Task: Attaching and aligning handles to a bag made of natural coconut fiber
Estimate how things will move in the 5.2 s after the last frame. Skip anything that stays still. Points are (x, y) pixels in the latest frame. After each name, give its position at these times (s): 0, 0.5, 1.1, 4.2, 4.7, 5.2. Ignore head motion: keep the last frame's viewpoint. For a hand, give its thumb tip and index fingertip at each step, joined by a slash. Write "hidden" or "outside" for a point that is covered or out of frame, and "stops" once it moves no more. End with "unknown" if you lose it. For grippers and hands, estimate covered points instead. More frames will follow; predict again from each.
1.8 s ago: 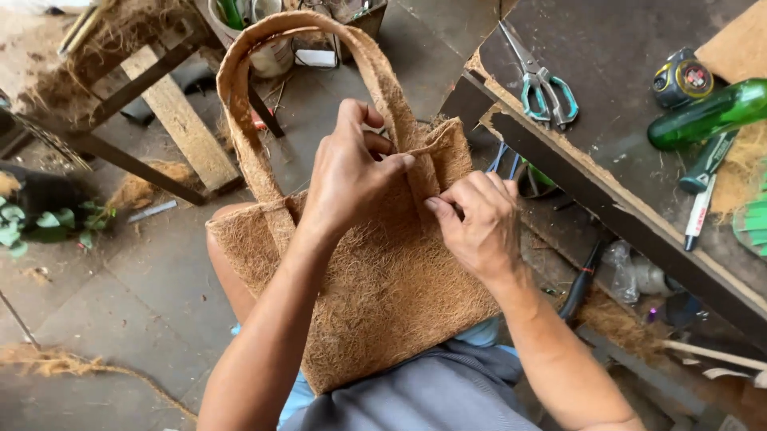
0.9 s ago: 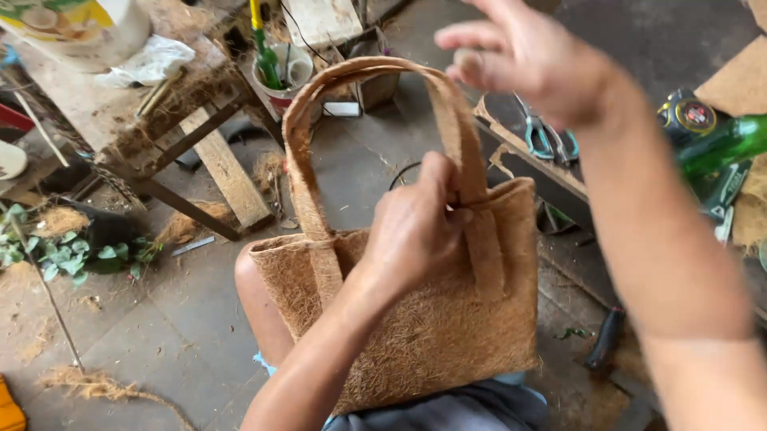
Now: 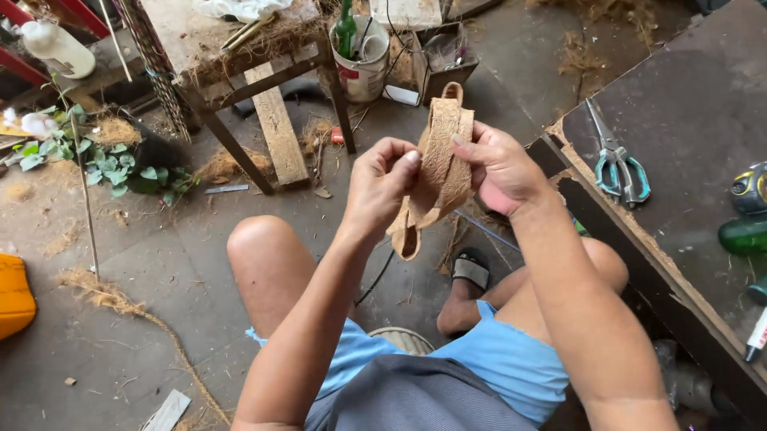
brown coconut fiber tote bag: (431, 174) (409, 215) (416, 166) (433, 130) (487, 159) (420, 286)
left hand: (416, 159)/(422, 158) (415, 154)/(412, 150) (421, 135)/(421, 107) (390, 183)/(388, 174) (407, 267)/(417, 236) outside/(339, 400)
right hand: (448, 142)/(442, 132) (465, 149)/(456, 139) (432, 116)/(430, 87) outside unknown

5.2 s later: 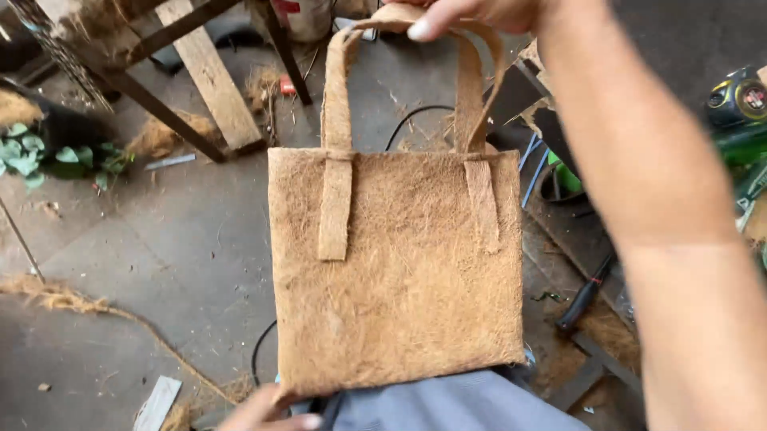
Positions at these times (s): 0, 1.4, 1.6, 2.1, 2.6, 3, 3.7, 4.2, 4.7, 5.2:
brown coconut fiber tote bag: (398, 266) (402, 258) (402, 257) (404, 256) (401, 261) (402, 249) (396, 246) (400, 246) (397, 244) (393, 243)
left hand: (313, 429)/(330, 382) (467, 141)/(462, 134) (479, 139)/(464, 148) (480, 140)/(467, 146) (435, 129)/(450, 123) (406, 134)/(408, 112) (330, 207)/(311, 152) (338, 210)/(313, 160) (309, 152)/(262, 108) (324, 153)/(277, 89)
right hand: (430, 43)/(425, 30) (469, 184)/(476, 173) (468, 182)/(474, 176) (469, 188)/(474, 181) (461, 188)/(468, 177) (467, 181)/(469, 173) (459, 181)/(466, 169) (461, 181)/(468, 169) (493, 105)/(494, 88) (466, 125)/(452, 84)

